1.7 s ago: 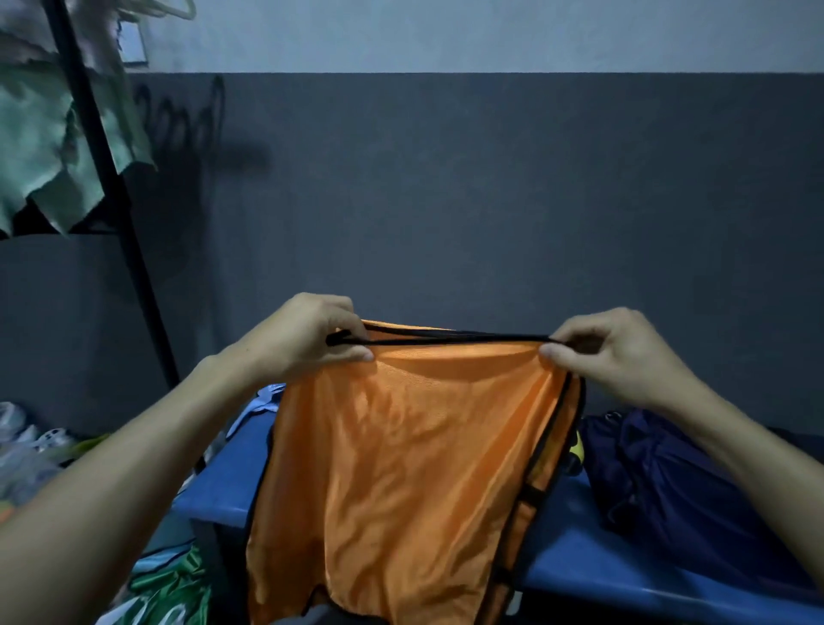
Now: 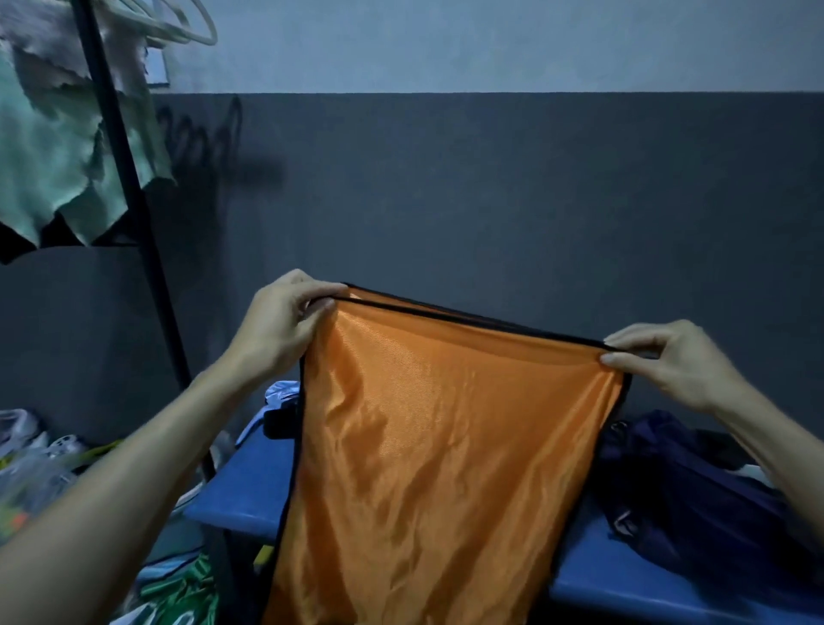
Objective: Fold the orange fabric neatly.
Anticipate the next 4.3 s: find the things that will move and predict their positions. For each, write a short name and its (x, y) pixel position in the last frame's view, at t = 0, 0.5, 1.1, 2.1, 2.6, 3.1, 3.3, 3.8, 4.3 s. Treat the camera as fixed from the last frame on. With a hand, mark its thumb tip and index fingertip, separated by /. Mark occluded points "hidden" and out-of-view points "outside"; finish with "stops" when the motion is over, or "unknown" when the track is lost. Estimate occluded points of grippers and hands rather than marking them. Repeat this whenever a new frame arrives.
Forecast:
orange satin vest with black trim: (435, 474) (452, 473) (453, 475) (461, 469) (465, 483) (469, 499) (459, 504) (436, 518) (459, 534)
left hand: (332, 300)/(347, 286) (325, 303)/(335, 301) (327, 319)/(327, 312) (340, 300)/(343, 309) unknown
right hand: (605, 363)/(603, 353) (618, 363)/(608, 363) (618, 362)/(614, 356) (624, 332)/(620, 333) unknown

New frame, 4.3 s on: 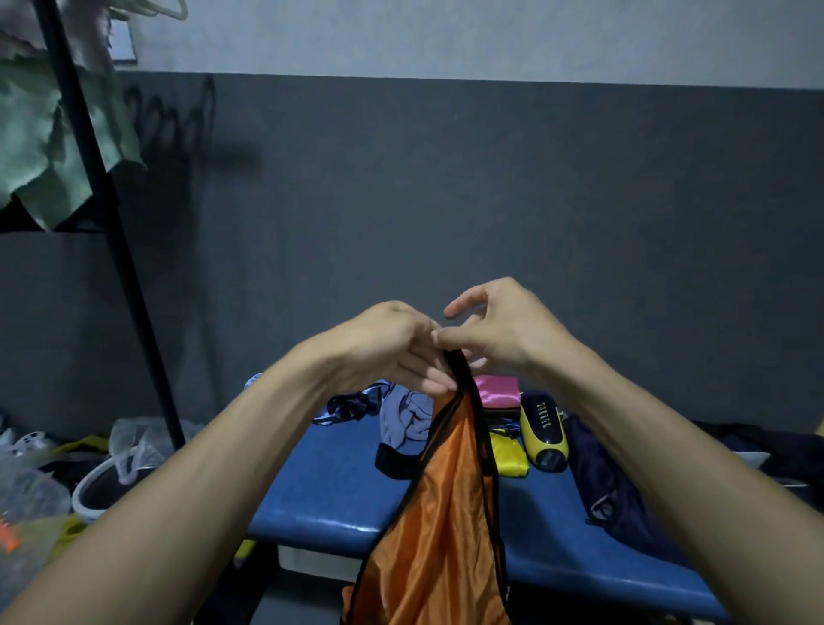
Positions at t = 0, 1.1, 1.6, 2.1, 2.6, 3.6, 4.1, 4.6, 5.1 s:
orange satin vest with black trim: (438, 522) (487, 483) (494, 468) (419, 433) (473, 433) (372, 497) (389, 469) (379, 473) (418, 446)
left hand: (423, 341)/(455, 361) (467, 407)/(450, 360) (429, 366)/(408, 368) (445, 202)/(372, 223) (389, 285)/(338, 296) (459, 350)/(434, 370) (452, 284)/(424, 294) (457, 273)/(433, 289) (369, 270)/(356, 301)
right hand: (434, 339)/(445, 319) (524, 314)/(508, 286) (542, 300)/(527, 272) (537, 291)/(528, 271) (526, 268)/(501, 250) (446, 388)/(440, 393) (446, 443)/(437, 425) (448, 492)/(441, 491) (504, 468)/(506, 486)

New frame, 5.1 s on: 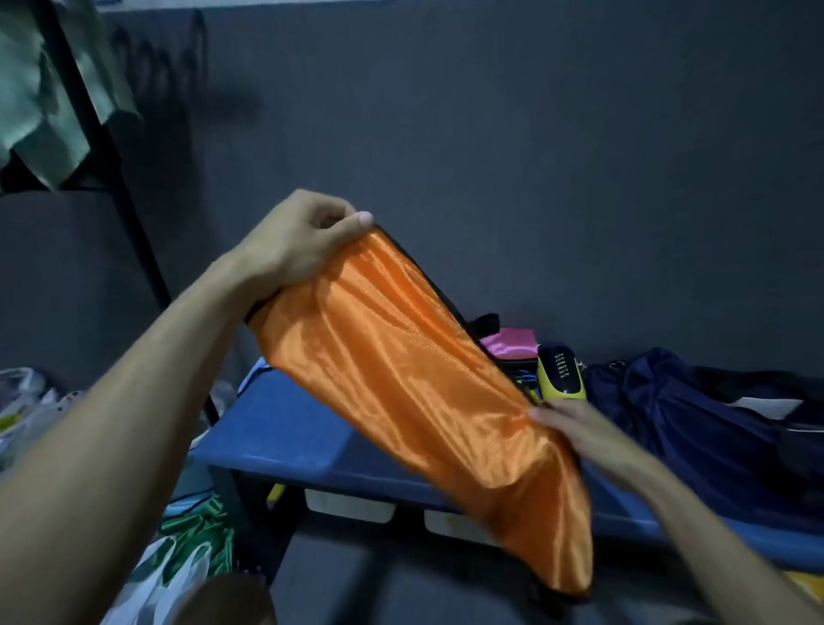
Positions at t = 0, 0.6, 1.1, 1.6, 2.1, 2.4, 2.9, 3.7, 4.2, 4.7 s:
orange satin vest with black trim: (431, 393) (421, 461) (409, 444) (413, 451) (408, 436) (417, 435) (425, 432) (423, 436) (411, 441) (414, 435)
left hand: (374, 212)/(361, 247) (290, 384)/(278, 406) (284, 369)/(280, 386) (426, 404)/(429, 396) (534, 403)/(538, 393) (548, 396)/(550, 391) (559, 382)/(552, 393) (561, 402)/(572, 394) (551, 416)/(557, 413) (555, 395)/(559, 394)
right hand: (519, 414)/(521, 433) (511, 429)/(521, 427) (526, 399)/(531, 387) (578, 405)/(592, 401) (566, 400)/(577, 405) (556, 404)/(561, 396) (568, 408)/(572, 403) (574, 441)/(562, 413) (575, 413)/(591, 425) (564, 399)/(571, 401)

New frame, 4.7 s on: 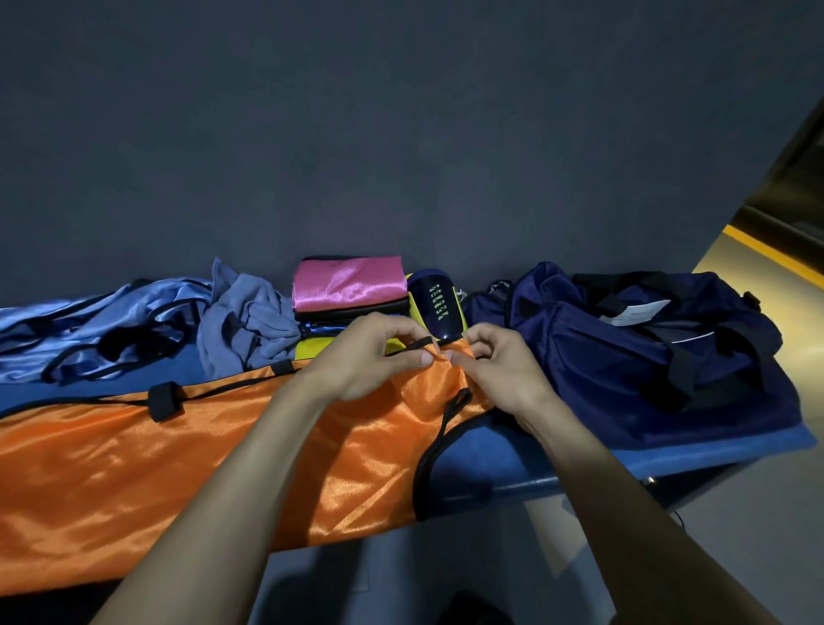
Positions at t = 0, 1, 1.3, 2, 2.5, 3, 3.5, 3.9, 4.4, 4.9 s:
orange satin vest with black trim: (219, 470) (224, 468) (219, 463) (238, 472) (229, 478) (236, 475) (226, 472) stops
left hand: (433, 356)/(438, 353) (451, 329)/(449, 327) (465, 339)/(466, 328) (249, 407)/(246, 390) (278, 396)/(263, 407) (276, 343)/(281, 354) (188, 346)/(202, 331) (179, 403)/(153, 420) (203, 408)/(191, 373) (221, 380)/(223, 359)
right hand: (445, 354)/(453, 355) (473, 393)/(478, 394) (456, 360)/(478, 330) (479, 389)/(468, 381) (480, 392)/(464, 384) (473, 391)/(450, 382) (472, 391)/(446, 380) (472, 389)/(449, 376) (482, 393)/(467, 385) (475, 385)/(454, 378)

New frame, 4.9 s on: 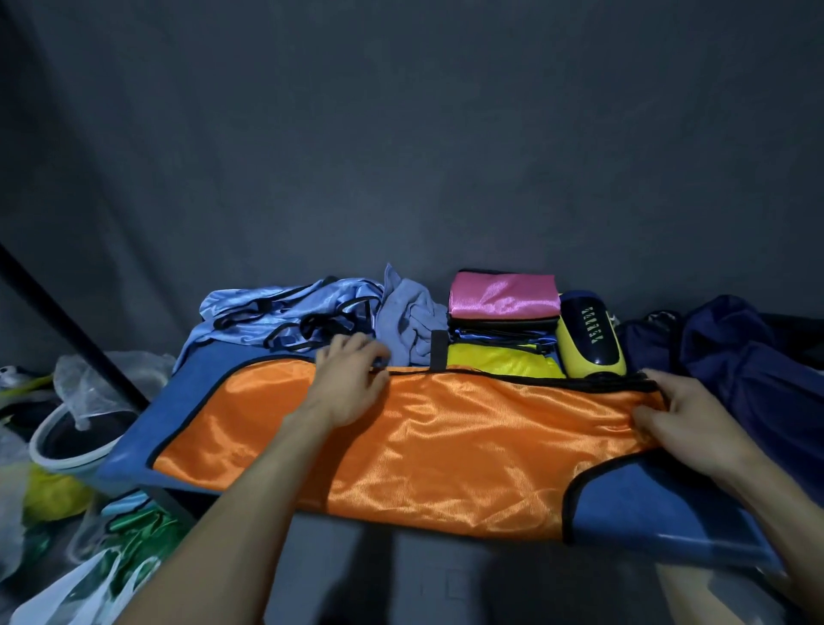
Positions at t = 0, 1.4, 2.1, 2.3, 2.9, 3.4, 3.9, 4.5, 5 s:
orange satin vest with black trim: (393, 445) (399, 450) (394, 455) (394, 455) (396, 465) (393, 459) (395, 459) (395, 454) (399, 448)
left hand: (389, 367)/(390, 349) (438, 385)/(443, 373) (435, 389)/(450, 368) (436, 396)/(447, 379) (436, 417)/(433, 419) (430, 408)/(439, 400) (437, 407)/(453, 381) (424, 355)/(434, 331) (390, 329)/(412, 323)
right hand: (636, 417)/(614, 404) (650, 421)/(644, 427) (644, 417)/(643, 428) (646, 419)/(641, 429) (643, 416)/(628, 423) (638, 414)/(609, 408) (636, 413)/(612, 411) (638, 419)/(616, 419) (650, 412)/(626, 405)

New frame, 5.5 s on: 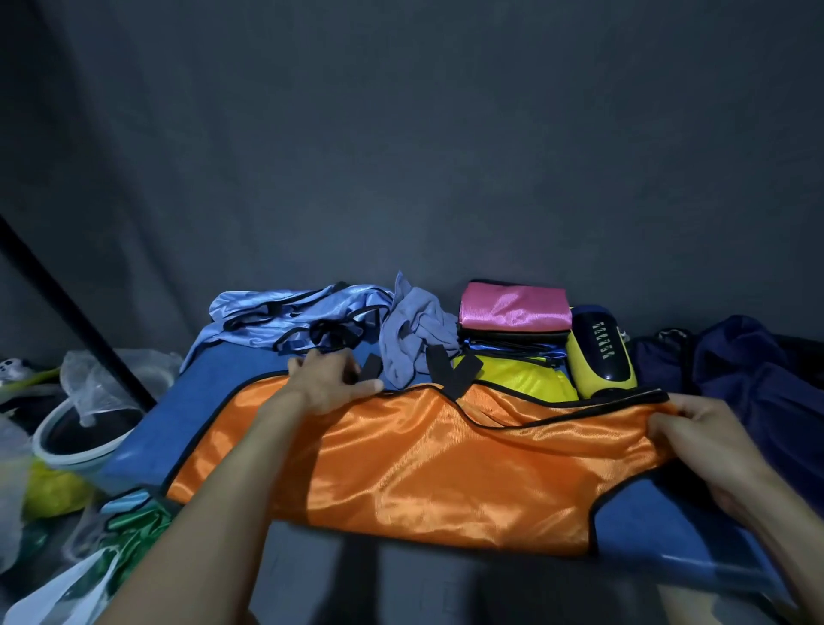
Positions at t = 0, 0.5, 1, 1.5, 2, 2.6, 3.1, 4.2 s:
left hand: (381, 380)/(358, 376) (331, 418)/(345, 406) (349, 366)/(347, 385) (365, 416)/(367, 393) (356, 410)/(363, 374) (346, 399)/(349, 388) (369, 373)/(356, 377) unknown
right hand: (652, 434)/(630, 429) (648, 434)/(624, 430) (641, 437)/(627, 436) (641, 436)/(614, 426) stops

